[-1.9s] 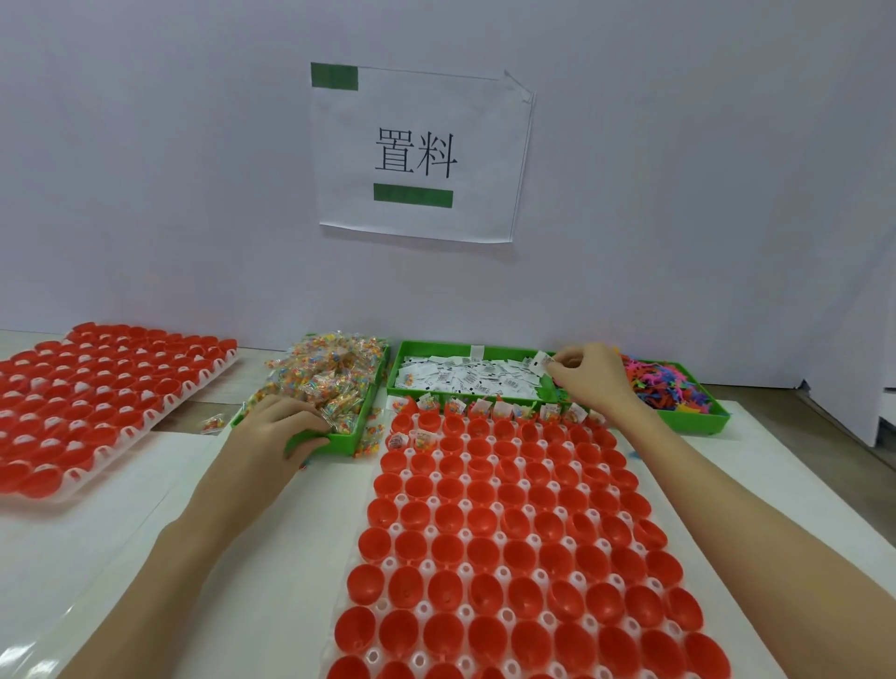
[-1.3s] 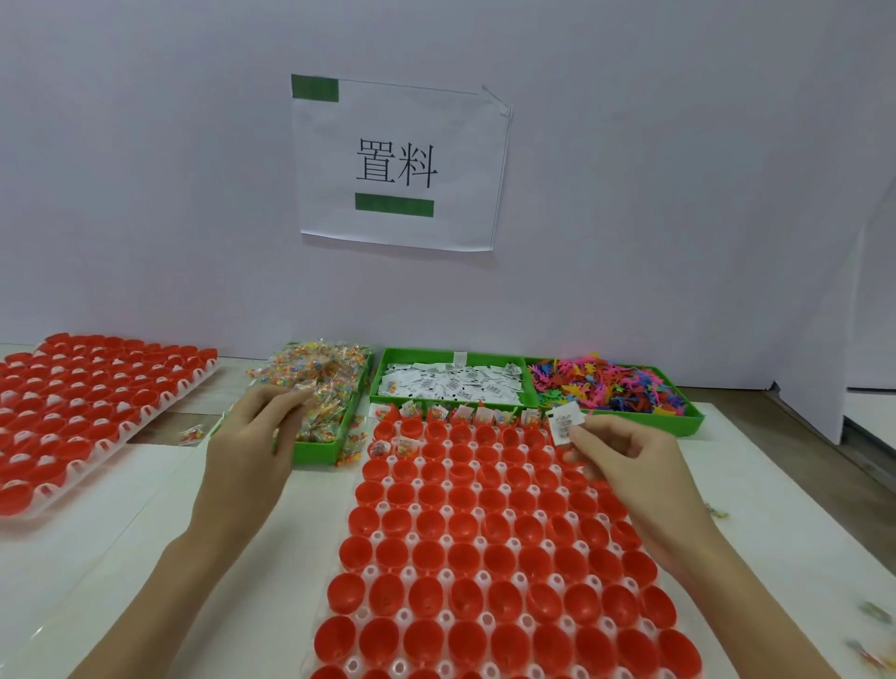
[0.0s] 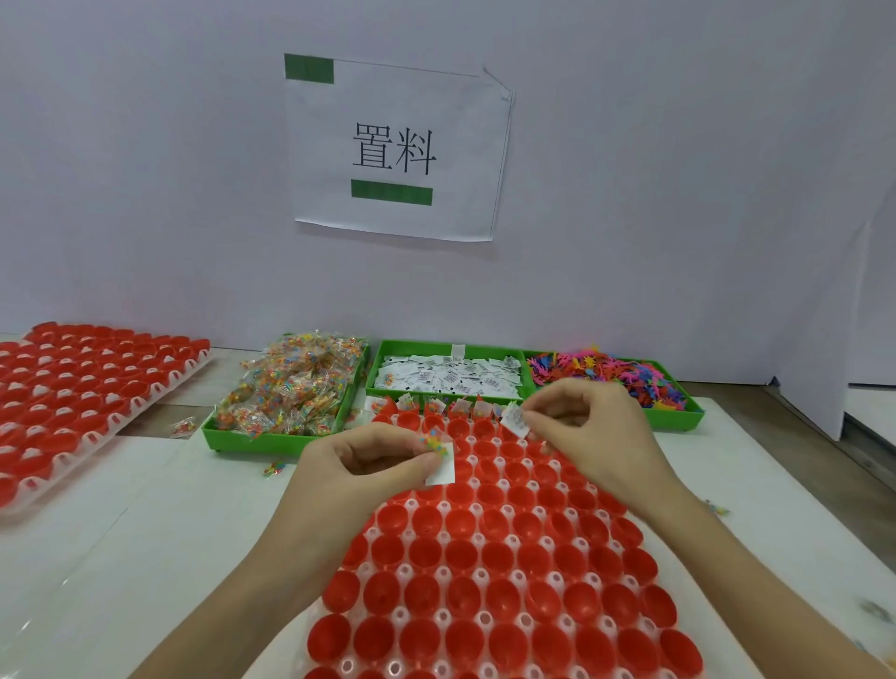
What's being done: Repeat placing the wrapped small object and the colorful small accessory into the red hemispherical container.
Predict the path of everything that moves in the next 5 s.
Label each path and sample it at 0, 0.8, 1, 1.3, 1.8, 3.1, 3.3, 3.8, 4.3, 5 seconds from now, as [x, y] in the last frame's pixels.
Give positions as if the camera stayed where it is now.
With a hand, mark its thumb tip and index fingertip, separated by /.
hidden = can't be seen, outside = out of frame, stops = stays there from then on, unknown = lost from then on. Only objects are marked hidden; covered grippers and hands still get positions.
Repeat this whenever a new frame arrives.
clear-wrapped small candy: [435, 447] [432, 464] [429, 464] [424, 460] [428, 464] hidden hidden hidden [412, 439] [404, 441]
white folded paper slip: [441, 465] [433, 469] [429, 469] [424, 462] [428, 467] hidden hidden [441, 459] [406, 431] [396, 427]
pink plastic toy accessory: hidden hidden hidden hidden hidden [435, 446] [432, 443] [438, 447] [518, 388] hidden
left hand: [438, 464]/[428, 450] [428, 458]/[425, 438] [428, 466]/[423, 442] [423, 463]/[419, 442] [428, 468]/[424, 445] [431, 464]/[432, 452] [417, 464]/[424, 444] [423, 471]/[431, 456] [413, 445]/[406, 432] [399, 441]/[394, 425]
right hand: [525, 417]/[524, 411] [589, 375]/[580, 379] [588, 391]/[578, 395] [596, 398]/[590, 396] [591, 385]/[590, 384] [437, 446]/[439, 448] [437, 438]/[440, 441] [444, 437]/[447, 437] [523, 373]/[524, 370] [486, 394]/[477, 390]

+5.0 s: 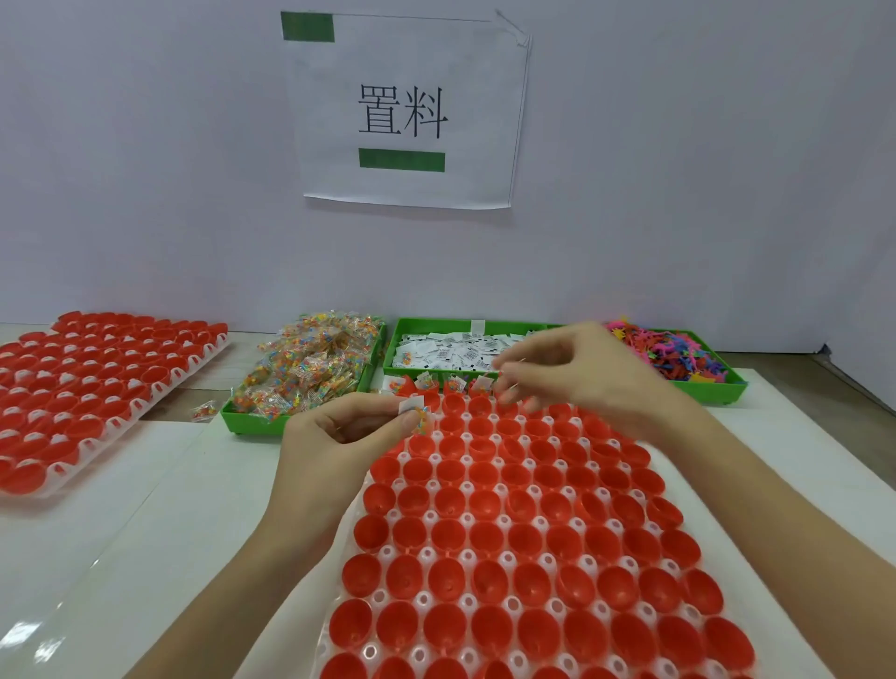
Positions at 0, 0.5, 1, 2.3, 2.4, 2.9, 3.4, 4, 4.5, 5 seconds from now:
clear-wrapped small candy: [421, 420] [427, 409] [456, 387] [452, 423] stops
white folded paper slip: [412, 406] [427, 400] [456, 374] [454, 418] stops
left hand: [416, 421]/[411, 404] [423, 412]/[424, 394] [443, 388]/[443, 371] [451, 410]/[448, 409] [451, 417]/[447, 412] [442, 411]/[450, 414] [335, 396]/[320, 387] [318, 371]/[319, 380] [409, 403]/[407, 384] [393, 410]/[388, 385]
right hand: [508, 369]/[498, 365] [441, 412]/[438, 399] [463, 383]/[465, 378] [459, 416]/[457, 416] [459, 416]/[454, 416] [445, 423]/[451, 417] [480, 370]/[482, 392] [566, 321]/[553, 342] [560, 335]/[550, 352] [521, 356]/[526, 358]

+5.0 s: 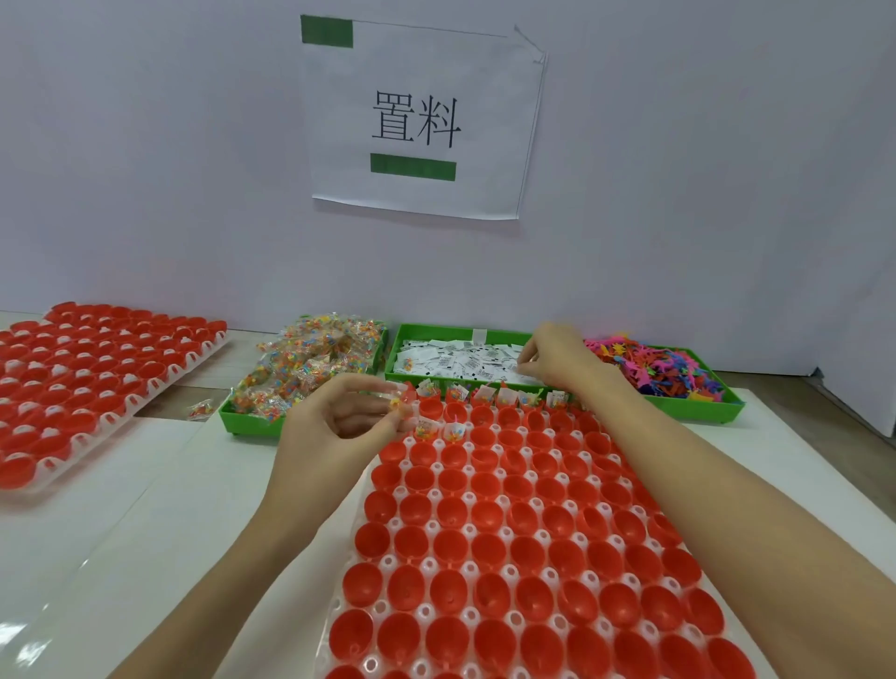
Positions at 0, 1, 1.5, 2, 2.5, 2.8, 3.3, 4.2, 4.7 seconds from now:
clear-wrapped small candy: [399, 403] [462, 443] [478, 463] [474, 453] [467, 453] [463, 450] [464, 448] [453, 449] [489, 406]
white folded paper slip: hidden [492, 417] [481, 453] [471, 439] [464, 444] [460, 443] [460, 438] [448, 434] [483, 390]
pink plastic toy accessory: hidden hidden hidden hidden hidden hidden [597, 345] [462, 429] [490, 384]
left hand: [400, 416]/[396, 392] [458, 438]/[456, 410] [476, 461]/[474, 431] [468, 455]/[464, 441] [457, 451]/[454, 440] [455, 449]/[453, 437] [458, 443]/[450, 431] [447, 443]/[436, 418] [481, 403]/[475, 385]
right hand: [524, 367]/[529, 369] [504, 425]/[498, 413] [497, 459]/[477, 446] [601, 380]/[584, 377] [650, 370]/[648, 369] [624, 370]/[638, 371] [601, 347]/[598, 349] [461, 441]/[454, 428] [491, 393]/[489, 389]

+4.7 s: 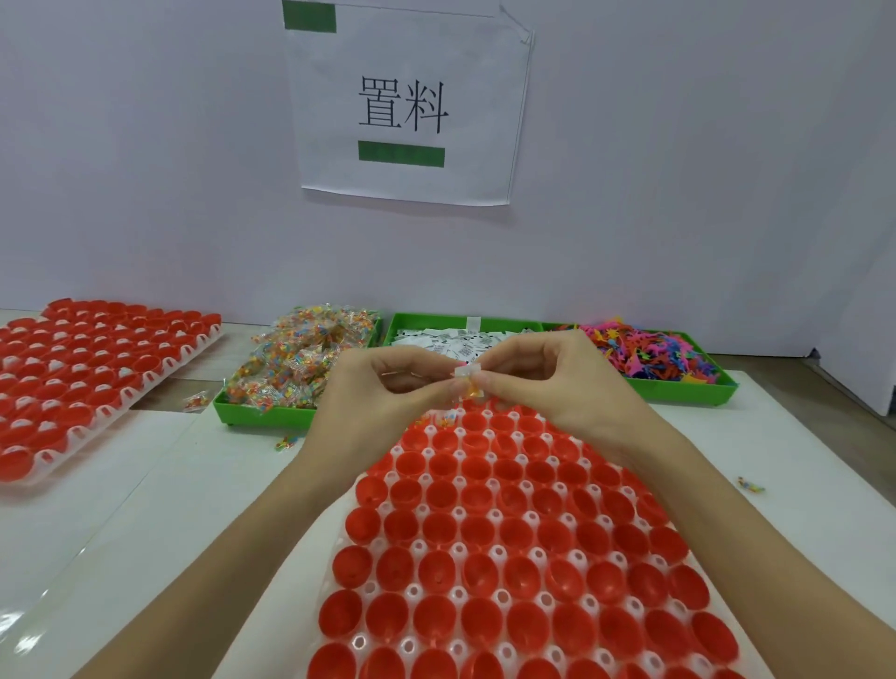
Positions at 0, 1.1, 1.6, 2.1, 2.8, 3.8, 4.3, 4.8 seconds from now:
clear-wrapped small candy: [472, 389] hidden hidden [477, 418] stops
white folded paper slip: [466, 374] hidden hidden [477, 415] stops
clear-wrapped small candy: hidden hidden hidden hidden hidden [261, 378] [281, 374] [260, 356]
left hand: [466, 387]/[460, 369] [477, 410]/[475, 403] [479, 404]/[481, 399] [485, 405]/[477, 394] [302, 428]/[313, 405] [263, 389]/[254, 369] [266, 392]/[268, 372] [263, 366]/[251, 370]
right hand: [475, 377]/[474, 373] [475, 418]/[477, 416] [473, 418]/[476, 415] [496, 381]/[492, 393] [530, 349]/[519, 369] [533, 358]/[524, 379] [540, 340]/[524, 349] [502, 369]/[522, 369]

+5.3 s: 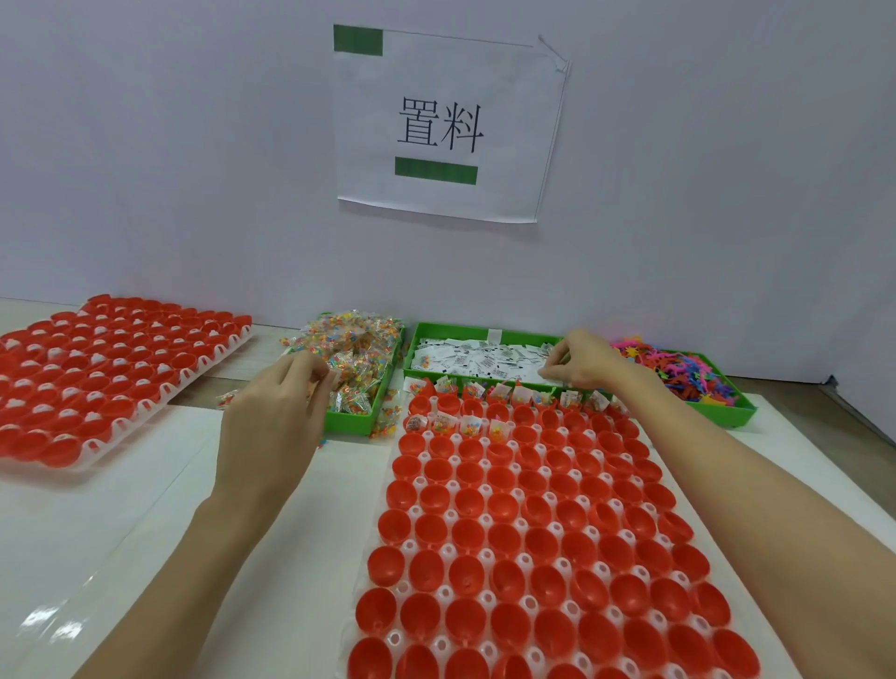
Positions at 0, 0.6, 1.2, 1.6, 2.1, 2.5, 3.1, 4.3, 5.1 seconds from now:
clear-wrapped small candy: [330, 375] [414, 389] [483, 434] [478, 457] [464, 438] [466, 439] [465, 438] [508, 410] [533, 409]
white folded paper slip: hidden [544, 364] [485, 434] [478, 454] [463, 440] [463, 441] [462, 441] [510, 403] [533, 404]
pink plastic toy accessory: hidden hidden hidden hidden hidden hidden [690, 365] [518, 389] [536, 393]
left hand: [328, 374]/[316, 380] [400, 385]/[396, 381] [476, 438]/[470, 430] [485, 450]/[482, 436] [465, 430]/[462, 422] [464, 431]/[462, 421] [465, 434]/[464, 428] [504, 401]/[501, 392] [530, 402]/[526, 393]
right hand: [541, 371]/[546, 378] [539, 351]/[541, 356] [487, 418]/[468, 400] [492, 417]/[476, 414] [699, 364]/[697, 366] [693, 384]/[703, 387] [689, 369]/[695, 366] [517, 393]/[518, 390] [538, 396]/[533, 397]

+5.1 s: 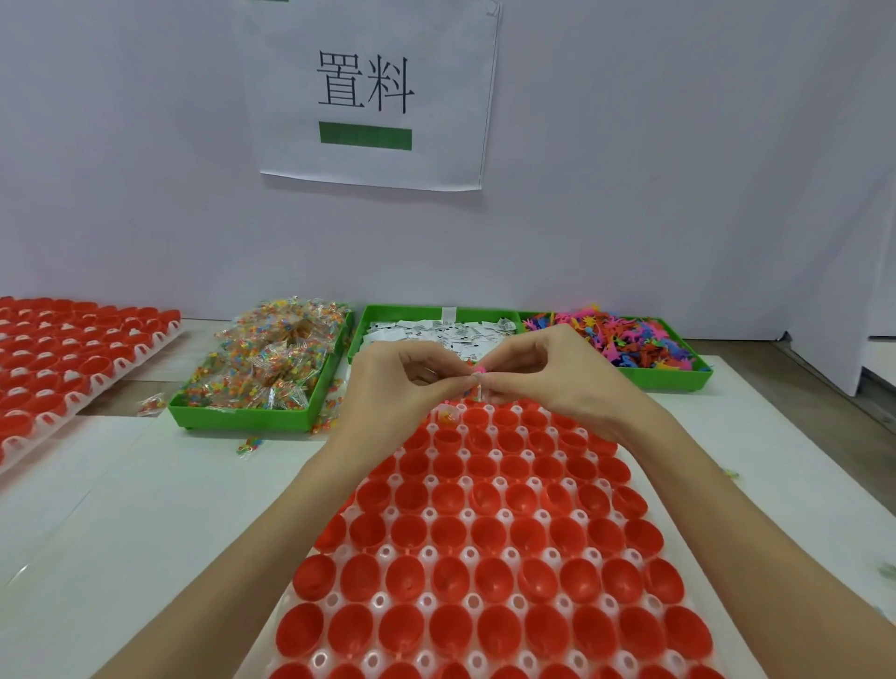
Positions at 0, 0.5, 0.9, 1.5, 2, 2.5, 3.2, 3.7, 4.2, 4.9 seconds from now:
clear-wrapped small candy: [477, 391] [474, 411] [472, 410] [467, 413] hidden hidden [472, 416] stops
white folded paper slip: [477, 385] [474, 407] [472, 406] [467, 412] hidden hidden [472, 413] stops
pink plastic toy accessory: [480, 372] [480, 398] [479, 398] [480, 408] hidden hidden [484, 414] stops
left hand: [474, 383]/[469, 374] [477, 409]/[481, 395] [471, 413]/[477, 401] [450, 394]/[476, 397] [437, 410]/[488, 406] [448, 401]/[487, 401] [441, 386]/[475, 384] [281, 425]/[285, 402] [299, 418]/[294, 411] [282, 416]/[294, 403]
right hand: [482, 376]/[477, 378] [486, 406]/[480, 403] [490, 404]/[480, 404] [478, 412]/[483, 409] [484, 406]/[478, 411] [483, 403]/[476, 408] [486, 395]/[485, 399] [553, 333]/[547, 347] [604, 332]/[592, 345] [602, 371]/[597, 370]

